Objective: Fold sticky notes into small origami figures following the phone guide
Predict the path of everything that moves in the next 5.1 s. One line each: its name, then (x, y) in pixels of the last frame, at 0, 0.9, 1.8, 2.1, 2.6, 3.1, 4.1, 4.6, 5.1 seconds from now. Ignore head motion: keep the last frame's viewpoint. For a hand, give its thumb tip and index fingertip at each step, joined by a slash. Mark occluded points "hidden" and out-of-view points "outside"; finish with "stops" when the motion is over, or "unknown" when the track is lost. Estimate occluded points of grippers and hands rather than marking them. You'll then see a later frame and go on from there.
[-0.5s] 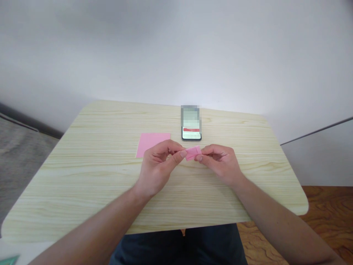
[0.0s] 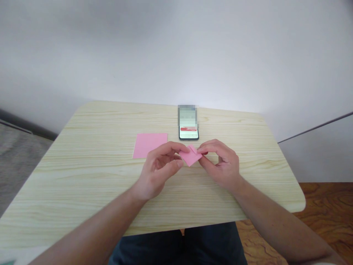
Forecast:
left hand: (187, 162)/(188, 152) (186, 167)/(190, 156) (192, 163)/(193, 155) (188, 167)/(197, 163) (188, 166)/(196, 165) (190, 169)/(197, 169) (189, 159)/(191, 153) (188, 161)/(188, 154) (185, 164)/(191, 160)
right hand: (199, 157)/(197, 154) (197, 163)/(197, 156) (194, 168)/(196, 150) (195, 165)/(196, 149) (195, 167)/(193, 146) (196, 167)/(193, 148) (193, 166)/(192, 144) (193, 167)/(192, 147) (194, 159)/(196, 159)

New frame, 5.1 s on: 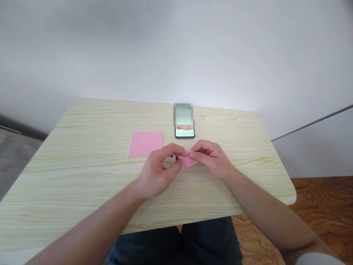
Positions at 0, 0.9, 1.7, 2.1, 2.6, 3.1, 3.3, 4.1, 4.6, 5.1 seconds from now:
folded pink origami paper: (187, 160) (188, 160) (187, 152) (186, 152) (186, 152) (186, 154) (185, 154) (188, 156) stops
left hand: (180, 161)/(187, 158) (184, 163)/(187, 159) (185, 157)/(183, 152) (185, 158)/(181, 147) (183, 156)/(179, 153) (182, 155)/(177, 151) (181, 155)/(177, 150) (186, 159)/(184, 155) (183, 156)/(182, 152) (185, 157)/(185, 155)
right hand: (190, 156)/(192, 157) (191, 155)/(189, 146) (192, 160)/(191, 151) (195, 153)/(192, 151) (193, 154)/(195, 151) (193, 155)/(197, 150) (192, 155)/(195, 151) (191, 152)/(190, 153) (191, 151)/(190, 152) (189, 154)/(188, 156)

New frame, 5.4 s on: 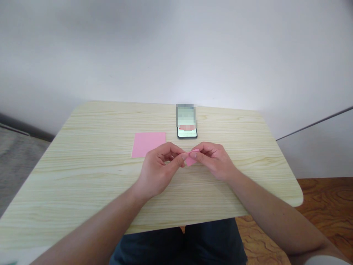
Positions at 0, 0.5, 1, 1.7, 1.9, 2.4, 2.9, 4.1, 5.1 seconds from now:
folded pink origami paper: (190, 158) (189, 158) (191, 158) (189, 157) (189, 158) (187, 158) (186, 160) (187, 166) (190, 150)
left hand: (189, 157)/(186, 158) (189, 155)/(183, 157) (189, 158)/(187, 164) (185, 153)/(185, 153) (185, 153)/(186, 152) (187, 152)/(186, 151) (186, 154)/(182, 153) (189, 159)/(182, 155) (185, 156)/(185, 150)
right hand: (192, 155)/(190, 157) (190, 157)/(188, 158) (188, 163)/(187, 165) (192, 155)/(193, 143) (193, 156)/(193, 149) (193, 157)/(191, 150) (192, 159)/(193, 156) (189, 167)/(191, 165) (194, 159)/(194, 151)

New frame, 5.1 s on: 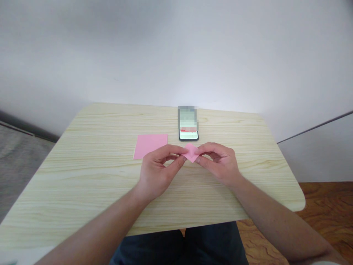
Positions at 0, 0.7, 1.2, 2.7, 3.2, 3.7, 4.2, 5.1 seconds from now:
left hand: (187, 158)/(187, 152) (188, 157)/(184, 153) (187, 157)/(180, 153) (187, 159)/(183, 155) (190, 156)/(188, 166) (188, 155)/(189, 161) (192, 157)/(190, 167) (189, 154)/(184, 168)
right hand: (196, 162)/(196, 154) (196, 158)/(195, 153) (197, 157)/(199, 154) (196, 157)/(200, 149) (192, 165)/(195, 155) (193, 162)/(193, 160) (192, 162)/(191, 165) (193, 156)/(193, 160)

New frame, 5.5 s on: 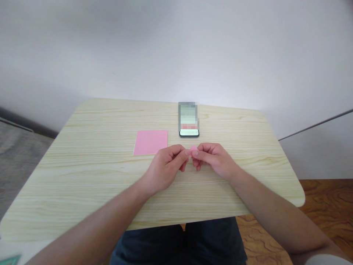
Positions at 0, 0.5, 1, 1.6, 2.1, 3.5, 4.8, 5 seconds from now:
left hand: (190, 151)/(184, 166) (192, 153)/(183, 168) (193, 155)/(186, 168) (187, 149)/(183, 164) (195, 159)/(188, 173) (192, 152)/(192, 157) (188, 154)/(190, 153) (188, 154)/(190, 155)
right hand: (193, 153)/(195, 160) (193, 154)/(194, 160) (195, 152)/(197, 159) (194, 159)/(195, 144) (196, 156)/(195, 151) (196, 152)/(192, 155) stops

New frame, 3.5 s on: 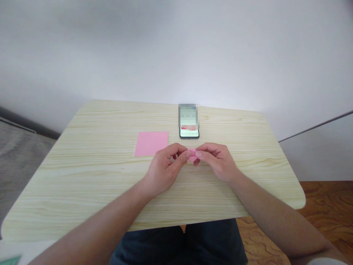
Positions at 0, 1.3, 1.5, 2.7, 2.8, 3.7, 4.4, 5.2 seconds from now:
right hand: (196, 153)/(192, 156) (193, 155)/(191, 155) (194, 156)/(192, 156) (194, 159)/(193, 159) (195, 159)/(194, 159) (195, 156)/(194, 157) (195, 152)/(197, 148) (195, 153)/(194, 154)

